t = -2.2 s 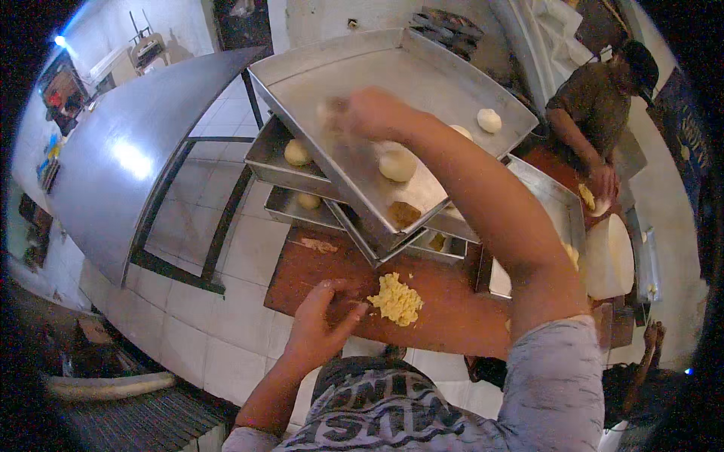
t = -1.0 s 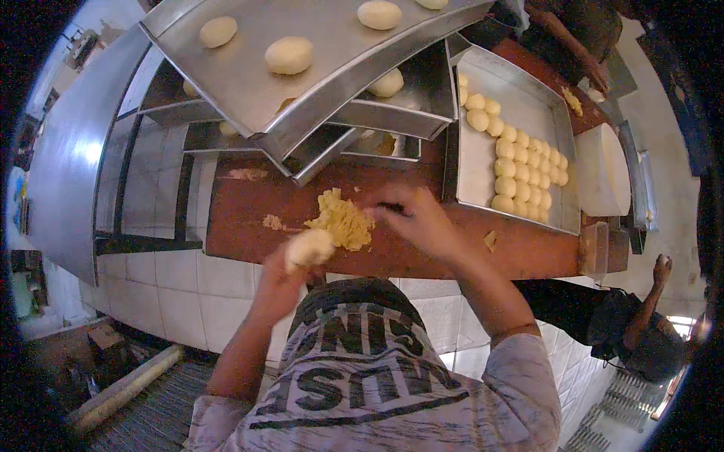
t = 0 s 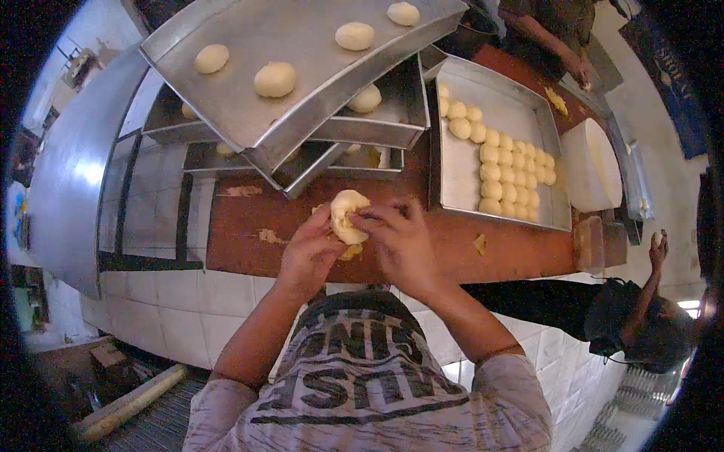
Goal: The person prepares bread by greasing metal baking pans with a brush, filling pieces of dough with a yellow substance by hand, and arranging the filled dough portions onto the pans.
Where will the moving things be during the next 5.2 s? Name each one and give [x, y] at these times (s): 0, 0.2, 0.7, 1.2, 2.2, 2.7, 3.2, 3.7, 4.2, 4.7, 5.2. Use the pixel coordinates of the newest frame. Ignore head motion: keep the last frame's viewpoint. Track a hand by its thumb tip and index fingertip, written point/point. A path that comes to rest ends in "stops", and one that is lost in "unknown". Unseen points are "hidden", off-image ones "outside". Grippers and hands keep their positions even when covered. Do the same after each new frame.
pale dough ball: [350, 216] [353, 224] [342, 249] [352, 244] [314, 235] outside [278, 13] stops
pale dough ball: [459, 128] [459, 128] [459, 128] [459, 128] [459, 128] [459, 128] [459, 128] [462, 116] [279, 264] [302, 246] [350, 219]
left hand: [341, 240]/[347, 201] [351, 252]/[342, 202] [330, 216]/[339, 217] [339, 218]/[346, 222] [342, 243]/[313, 217] [273, 234]/[260, 228] [272, 243]/[257, 236] [266, 238]/[249, 229] [281, 255]/[289, 258] [302, 247]/[298, 229] [342, 246]/[344, 205]
right hand: [373, 240]/[359, 208] [372, 236]/[365, 198] [363, 252]/[347, 223] [361, 237]/[356, 212] [355, 245]/[348, 202] outside outside [463, 128]/[459, 112] [369, 245]/[359, 225] [382, 248]/[375, 235] [370, 248]/[365, 222]

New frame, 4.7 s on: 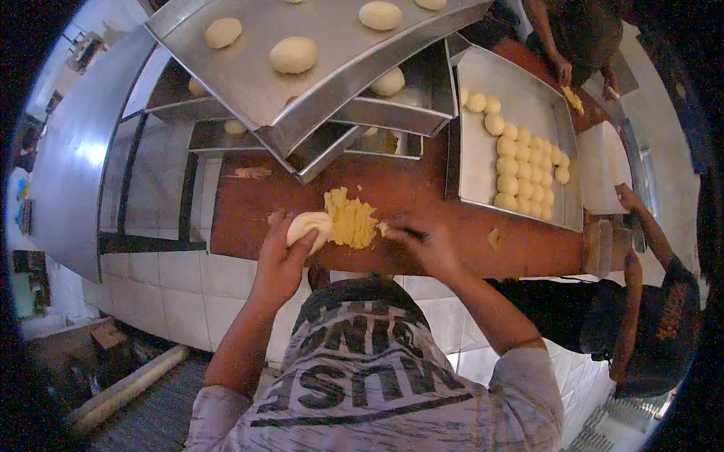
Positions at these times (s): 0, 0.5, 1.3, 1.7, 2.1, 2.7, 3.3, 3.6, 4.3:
pale dough ball: [309, 231] [363, 205] [388, 236] [378, 241] [353, 262] [340, 226] outside outside outside
pale dough ball: [476, 103] [476, 103] [476, 103] [476, 103] [476, 103] [476, 103] [476, 103] [476, 103] [552, 89]
left hand: [309, 233]/[306, 213] [353, 234]/[357, 190] [390, 229]/[388, 220] [379, 229]/[379, 221] [348, 178]/[400, 179] [372, 225]/[355, 209] [276, 206]/[261, 202] [273, 213]/[260, 200] [288, 217]/[282, 214]
right hand: [393, 237]/[386, 223] [382, 238]/[379, 210] [404, 238]/[407, 208] [399, 240]/[391, 215] [379, 288]/[374, 272] [375, 248]/[360, 206] outside outside [554, 107]/[570, 76]

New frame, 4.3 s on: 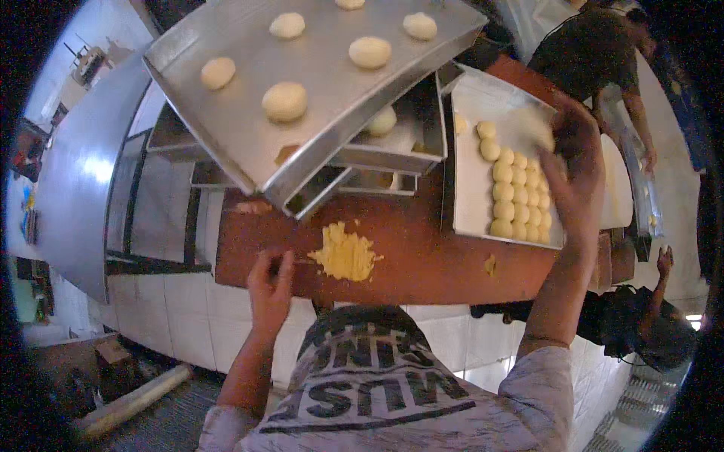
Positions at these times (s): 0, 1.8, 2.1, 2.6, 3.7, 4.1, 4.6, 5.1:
pale dough ball: [534, 129] [374, 267] [366, 286] [372, 286] [368, 294] hidden [182, 55] [182, 55]
left hand: [295, 259]/[289, 255] [372, 281]/[366, 238] [363, 260]/[371, 266] [371, 272]/[376, 267] [372, 289]/[359, 261] [296, 247]/[281, 236] [286, 254]/[272, 244] [272, 248]/[264, 237]
right hand: [537, 145]/[554, 110] [386, 277]/[386, 258] [383, 296]/[376, 272] [385, 285]/[380, 261] [372, 326]/[336, 303] unknown

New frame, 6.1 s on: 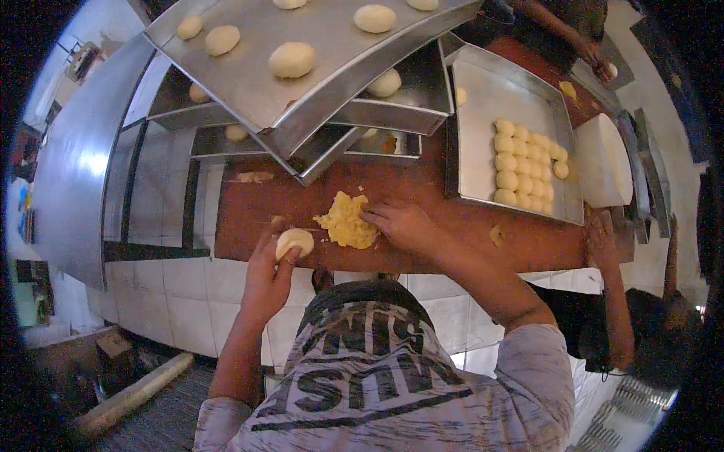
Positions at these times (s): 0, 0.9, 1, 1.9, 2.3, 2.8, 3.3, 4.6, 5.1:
pale dough ball: [294, 244] [379, 217] [377, 225] [365, 236] [343, 260] [343, 231] outside hidden hidden
pale dough ball: [460, 96] [460, 96] [460, 96] [460, 96] [460, 96] [460, 96] hidden [436, 163] [283, 260]
left hand: [294, 249]/[287, 228] [384, 241]/[381, 201] [375, 222]/[380, 200] [347, 218]/[360, 219] [320, 181]/[368, 168] [358, 230]/[338, 211] [295, 219]/[282, 212] [324, 248]/[317, 229] [275, 254]/[276, 245]
right hand: [383, 227]/[362, 213] [401, 229]/[402, 204] [395, 233]/[395, 210] [379, 235]/[371, 213] [366, 271]/[362, 254] [358, 247]/[337, 203] outside [458, 177]/[459, 136] [353, 219]/[328, 204]

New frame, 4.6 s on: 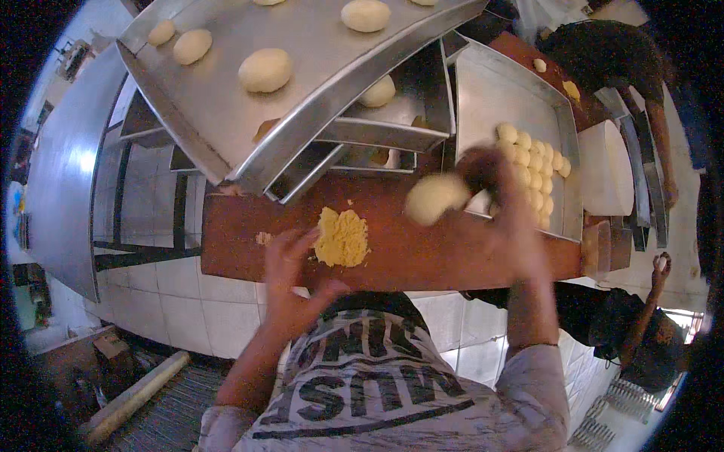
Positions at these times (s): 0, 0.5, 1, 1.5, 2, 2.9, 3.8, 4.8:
pale dough ball: [437, 198] [279, 277] [310, 248] [372, 230] [341, 263] [352, 301] [315, 303] outside
pinch of yellow filling: hidden hidden [399, 228] [365, 231] hidden hidden hidden hidden
left hand: [319, 265]/[313, 246] [271, 270]/[273, 257] [317, 252]/[305, 227] [364, 264]/[370, 214] [334, 217]/[356, 230] [357, 261]/[364, 252] [324, 296]/[309, 263] [257, 235]/[242, 227]
right hand: [460, 204]/[464, 160] [350, 229]/[325, 215] [407, 245]/[402, 231] [388, 267]/[390, 237] [370, 288]/[352, 266] [380, 309]/[374, 293] [306, 340]/[265, 320] unknown

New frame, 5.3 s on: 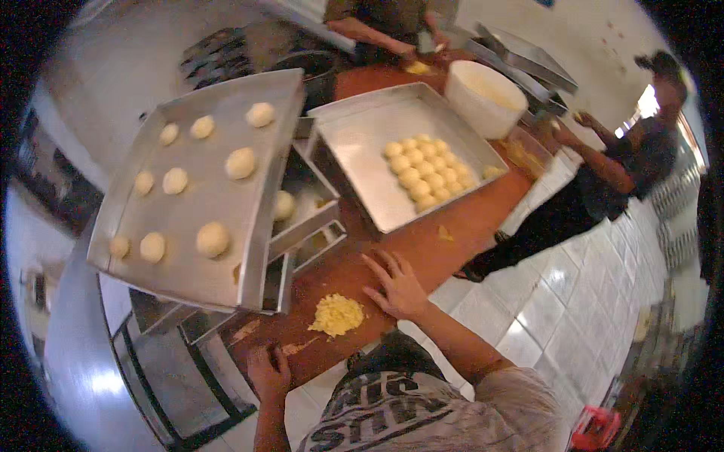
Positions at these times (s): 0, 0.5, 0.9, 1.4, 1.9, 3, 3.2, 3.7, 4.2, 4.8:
left hand: [279, 353]/[269, 347] [274, 349]/[264, 343] [275, 349]/[265, 344] [274, 350]/[266, 346] [274, 349]/[266, 345] [275, 349]/[266, 343] [275, 350]/[266, 343] [273, 350]/[263, 343] [277, 349]/[266, 346] [203, 313]/[174, 287]
right hand: [370, 287]/[371, 260] [375, 280]/[373, 263] [376, 280]/[374, 263] [376, 280]/[374, 261] [379, 279]/[375, 252] [381, 278]/[377, 256] [384, 277]/[378, 253] [380, 279]/[379, 248] [383, 277]/[380, 255] [376, 288]/[376, 264]

